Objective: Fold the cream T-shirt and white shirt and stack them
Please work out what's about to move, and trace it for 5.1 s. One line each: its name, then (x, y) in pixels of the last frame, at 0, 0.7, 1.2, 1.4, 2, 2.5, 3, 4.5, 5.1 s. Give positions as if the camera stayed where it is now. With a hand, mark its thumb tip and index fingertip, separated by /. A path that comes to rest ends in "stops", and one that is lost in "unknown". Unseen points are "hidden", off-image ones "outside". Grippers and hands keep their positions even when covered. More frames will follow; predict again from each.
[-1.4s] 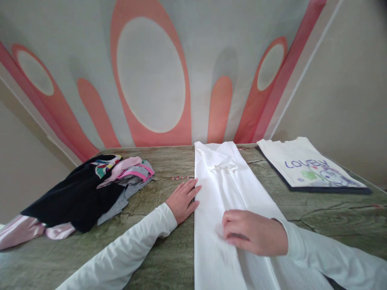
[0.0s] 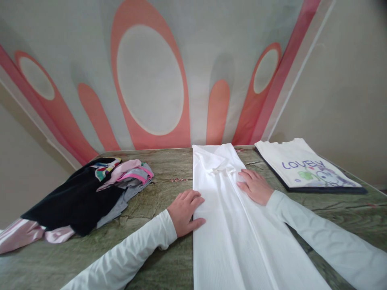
white shirt: (233, 209) (228, 200) (219, 190) (217, 188) (221, 188) (223, 191) (225, 195) (224, 201) (226, 201)
left hand: (205, 222)/(205, 203) (197, 242)/(205, 216) (196, 161)/(197, 161) (196, 159)/(195, 158) (200, 152)/(200, 148) (197, 149)/(196, 149) (204, 156)/(206, 151) (204, 166)/(204, 159) (207, 170)/(206, 162)
right hand: (240, 183)/(240, 175) (240, 185)/(243, 186) (217, 163)/(221, 163) (217, 159)/(221, 159) (225, 165)/(228, 164) (226, 166)/(227, 164) (227, 166)/(226, 164) (218, 163)/(215, 157) (233, 157)/(231, 152)

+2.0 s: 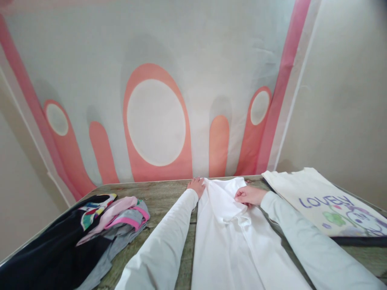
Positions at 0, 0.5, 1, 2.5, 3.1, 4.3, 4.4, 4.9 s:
white shirt: (233, 234) (235, 238) (239, 246) (239, 255) (241, 255) stops
left hand: (205, 185)/(204, 179) (201, 181)/(201, 180) (210, 190)/(211, 185) (211, 204)/(209, 194) (214, 209)/(212, 197) (204, 205)/(204, 197) stops
right hand: (235, 202)/(237, 201) (235, 203)/(236, 200) (237, 203)/(236, 200) (226, 199)/(222, 191) (242, 190)/(239, 184) (232, 205)/(233, 198) (233, 203)/(234, 198) (235, 200)/(235, 197)

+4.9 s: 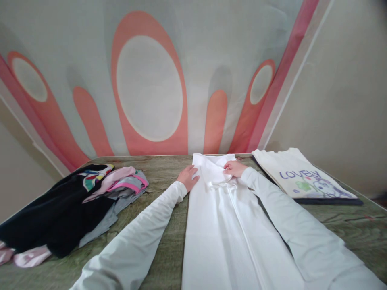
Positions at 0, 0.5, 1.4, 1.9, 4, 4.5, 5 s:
white shirt: (226, 213) (225, 211) (224, 209) (228, 212) (225, 211) (223, 210) (219, 209)
left hand: (198, 177)/(198, 171) (210, 186)/(211, 178) (198, 177)/(198, 171) (232, 229)/(215, 228) unknown
right hand: (224, 173)/(224, 170) (226, 174)/(225, 171) (228, 177)/(225, 173) (226, 175)/(225, 172) (215, 159)/(220, 161) (212, 153)/(214, 156) (219, 155)/(220, 159)

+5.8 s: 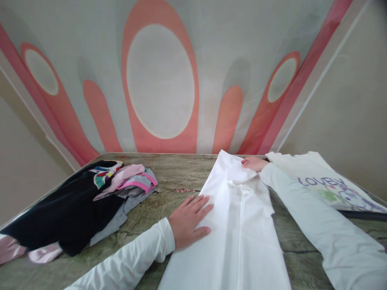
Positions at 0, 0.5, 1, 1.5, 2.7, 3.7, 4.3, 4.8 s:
white shirt: (233, 214) (233, 211) (232, 217) (243, 216) (251, 211) (243, 201) (243, 202) (246, 204)
left hand: (212, 232)/(214, 206) (215, 215)/(217, 195) (219, 223)/(215, 197) (244, 274)/(231, 226) (223, 219)/(216, 198) (189, 166)/(191, 162) (186, 165)/(186, 163) (185, 160)/(181, 162)
right hand: (242, 166)/(241, 164) (249, 174)/(250, 169) (243, 193)/(243, 182) (238, 188)/(231, 175) (253, 274)/(234, 235) unknown

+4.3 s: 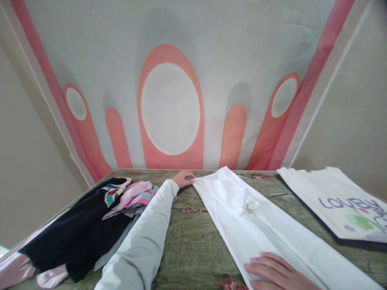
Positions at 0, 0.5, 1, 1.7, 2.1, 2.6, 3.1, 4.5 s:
white shirt: (257, 226) (260, 229) (276, 244) (263, 232) (265, 233) (264, 232) (264, 233) (289, 265)
left hand: (193, 182)/(194, 180) (193, 177)/(189, 179) (207, 180)/(208, 175) (220, 175)/(216, 176) (217, 174)/(216, 171) (220, 174)/(222, 173) (217, 177)/(217, 176) (237, 190)/(235, 183)

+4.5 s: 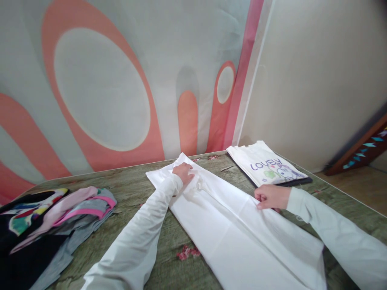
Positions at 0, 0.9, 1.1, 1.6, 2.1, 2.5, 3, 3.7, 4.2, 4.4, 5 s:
white shirt: (230, 222) (212, 209) (207, 208) (189, 206) (171, 209) (177, 209) (183, 210) stops
left hand: (193, 175)/(192, 169) (174, 193)/(168, 182) (171, 194)/(166, 182) (161, 183)/(160, 173) (154, 180)/(153, 171) (190, 184)/(190, 175) (191, 188)/(190, 178) (191, 188)/(190, 178) (191, 188)/(190, 179) (191, 188)/(190, 178) (182, 184)/(182, 183)
right hand: (257, 209)/(261, 206) (228, 236)/(216, 210) (222, 239)/(212, 210) (190, 250)/(187, 218) (176, 258)/(171, 220) (199, 155)/(193, 147) (195, 160)/(187, 155) (195, 158)/(189, 157) (199, 156)/(194, 153) (195, 157)/(194, 155) (194, 159)/(192, 158)

